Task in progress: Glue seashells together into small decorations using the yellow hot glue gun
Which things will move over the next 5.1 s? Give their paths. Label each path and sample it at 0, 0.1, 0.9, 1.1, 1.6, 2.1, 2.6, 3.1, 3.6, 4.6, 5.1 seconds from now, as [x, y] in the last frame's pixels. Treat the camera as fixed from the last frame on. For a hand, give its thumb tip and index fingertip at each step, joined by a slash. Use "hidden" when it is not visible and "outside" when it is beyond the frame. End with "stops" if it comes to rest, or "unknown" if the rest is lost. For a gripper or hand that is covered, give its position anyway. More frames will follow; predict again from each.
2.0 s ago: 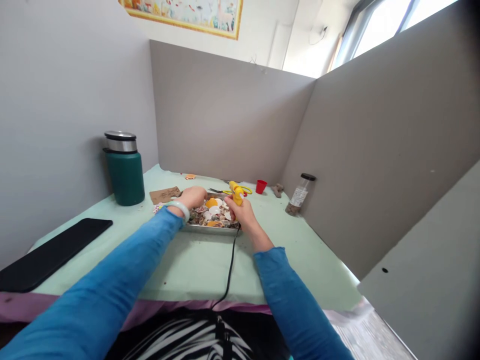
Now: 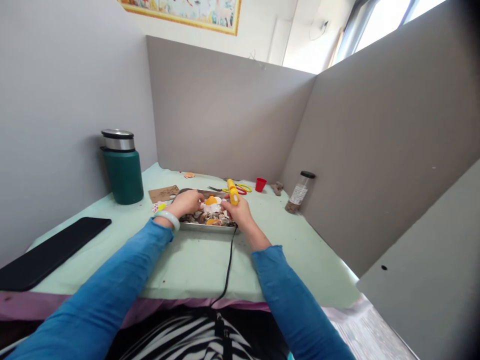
small white seashell: hidden [201, 198] [217, 202] [217, 202] [219, 200] [216, 200] [217, 200] [219, 198] [217, 200] [207, 196] [201, 196]
left hand: [200, 207]/[205, 204] [198, 205]/[204, 201] [218, 211]/[217, 205] [219, 209]/[220, 203] [219, 206]/[223, 201] [217, 207]/[217, 203] [217, 203]/[216, 203] [221, 203]/[219, 201] [220, 200]/[214, 202] [211, 194]/[207, 198] [203, 192]/[200, 195]
right hand: [223, 203]/[225, 198] [223, 203]/[225, 198] [220, 203]/[223, 198] [219, 202]/[223, 197] [219, 203]/[221, 197] [219, 205]/[222, 198] [220, 202]/[223, 196] [221, 202]/[224, 193] [220, 201]/[224, 193] [224, 194]/[225, 196] [222, 197]/[226, 207]

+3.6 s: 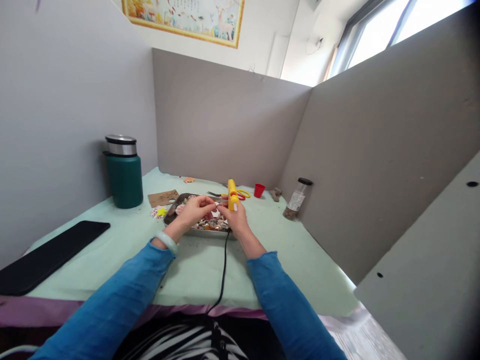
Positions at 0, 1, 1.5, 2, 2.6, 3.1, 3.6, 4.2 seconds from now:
yellow hot glue gun: [233, 196] [234, 195] [228, 199] [223, 201] [223, 201] [227, 198] [224, 200] [223, 201]
small white seashell: [216, 205] [207, 201] [200, 201] [201, 200] [200, 199] [200, 198] stops
left hand: [220, 206]/[214, 207] [210, 199]/[206, 203] [203, 197]/[199, 200] [203, 197]/[200, 200] [203, 196]/[199, 199] [202, 195]/[199, 197] stops
right hand: [219, 207]/[224, 198] [223, 200]/[224, 201] [221, 203]/[225, 213] [216, 208]/[218, 212] stops

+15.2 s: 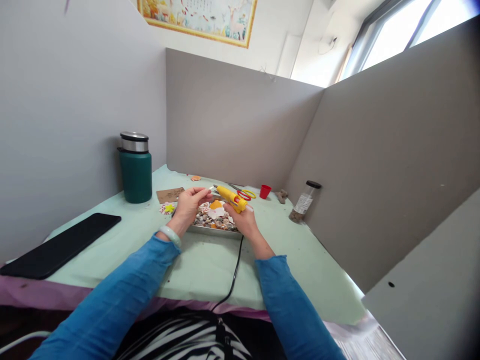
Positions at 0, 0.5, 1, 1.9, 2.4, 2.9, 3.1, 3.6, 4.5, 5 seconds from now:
yellow hot glue gun: [233, 197] [231, 198] [230, 199] [244, 194] [246, 191] [248, 192] [245, 192] [245, 194] stops
small white seashell: [211, 189] [210, 190] [210, 191] [217, 197] [226, 203] stops
small speckled seashell: hidden hidden hidden hidden hidden hidden [216, 217] [222, 204] stops
left hand: [210, 189]/[206, 190] [210, 189]/[206, 190] [211, 189]/[206, 190] [217, 196]/[214, 196] [228, 204]/[224, 205] [218, 223]/[219, 221] [216, 223]/[216, 222] [225, 204]/[223, 199] stops
right hand: [225, 204]/[226, 207] [222, 205]/[225, 207] [222, 206]/[224, 208] [230, 201]/[232, 196] [230, 201]/[233, 195] [235, 200]/[238, 197] [234, 203]/[236, 198] [232, 204]/[234, 199] [229, 204]/[231, 205] [229, 205]/[230, 203]

